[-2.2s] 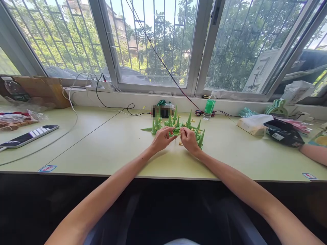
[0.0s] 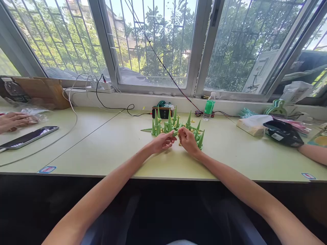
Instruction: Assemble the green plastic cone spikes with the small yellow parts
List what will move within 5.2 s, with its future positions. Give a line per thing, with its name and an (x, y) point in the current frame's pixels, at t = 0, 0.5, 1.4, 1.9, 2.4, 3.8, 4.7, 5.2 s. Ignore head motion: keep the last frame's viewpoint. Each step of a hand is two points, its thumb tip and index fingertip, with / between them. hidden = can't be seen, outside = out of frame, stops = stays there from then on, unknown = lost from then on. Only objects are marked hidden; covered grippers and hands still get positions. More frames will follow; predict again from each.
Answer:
left hand: (175, 131)/(176, 140) (178, 137)/(174, 138) (177, 137)/(179, 131) (173, 128)/(173, 134) (177, 135)/(176, 138) (176, 133)/(174, 142) (178, 137)/(176, 132) (177, 138)/(177, 133)

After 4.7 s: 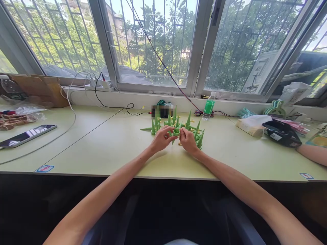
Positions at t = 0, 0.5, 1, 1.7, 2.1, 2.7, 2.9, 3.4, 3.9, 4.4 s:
left hand: (178, 136)/(176, 131) (177, 137)/(177, 133) (175, 129)/(176, 140) (179, 138)/(175, 139) (178, 138)/(176, 137) (175, 129)/(176, 143) (176, 131)/(176, 142) (179, 137)/(173, 139) (179, 137)/(176, 131) (174, 128)/(176, 140)

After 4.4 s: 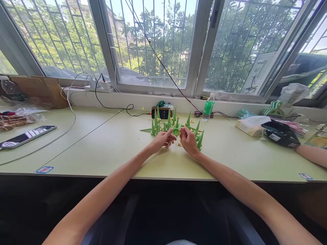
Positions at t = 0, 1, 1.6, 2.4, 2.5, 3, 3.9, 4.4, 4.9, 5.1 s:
left hand: (174, 129)/(176, 141) (177, 138)/(173, 141) (177, 139)/(177, 136) (176, 134)/(175, 141) (176, 135)/(174, 140) (178, 138)/(175, 135) (177, 137)/(176, 132) (175, 132)/(177, 140) (179, 139)/(176, 138) (178, 139)/(176, 136)

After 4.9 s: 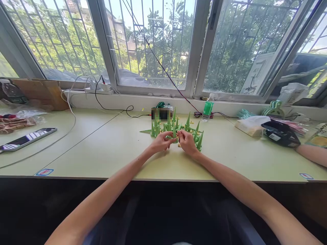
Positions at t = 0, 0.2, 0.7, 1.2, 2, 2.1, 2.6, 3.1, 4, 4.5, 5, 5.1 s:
left hand: (178, 140)/(175, 139) (178, 140)/(176, 137) (177, 138)/(174, 136) (173, 129)/(174, 142) (177, 138)/(171, 142) (177, 139)/(170, 141) (178, 139)/(175, 135) (177, 137)/(173, 138) (175, 133)/(175, 139) (177, 137)/(177, 135) (177, 137)/(177, 135) (176, 135)/(176, 135)

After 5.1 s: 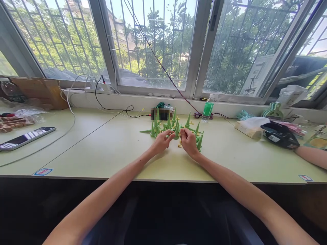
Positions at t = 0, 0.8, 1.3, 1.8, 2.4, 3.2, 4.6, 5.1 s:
green plastic cone spike with small yellow part: (177, 132) (174, 135) (175, 139) (174, 136) (175, 132) (173, 137) (175, 133) (176, 131)
left hand: (176, 135)/(175, 136) (174, 132)/(174, 142) (177, 138)/(172, 142) (177, 139)/(175, 134) (176, 137)/(173, 135) (174, 133)/(174, 139) (176, 139)/(176, 136) (174, 132)/(175, 142)

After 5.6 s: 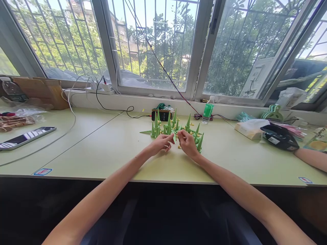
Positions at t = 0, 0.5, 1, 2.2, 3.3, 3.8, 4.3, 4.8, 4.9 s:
left hand: (176, 135)/(174, 143) (178, 140)/(173, 143) (178, 140)/(178, 135) (177, 139)/(175, 143) (174, 132)/(174, 145) (175, 134)/(175, 143) (177, 138)/(173, 143) (178, 139)/(172, 141) (178, 139)/(173, 139)

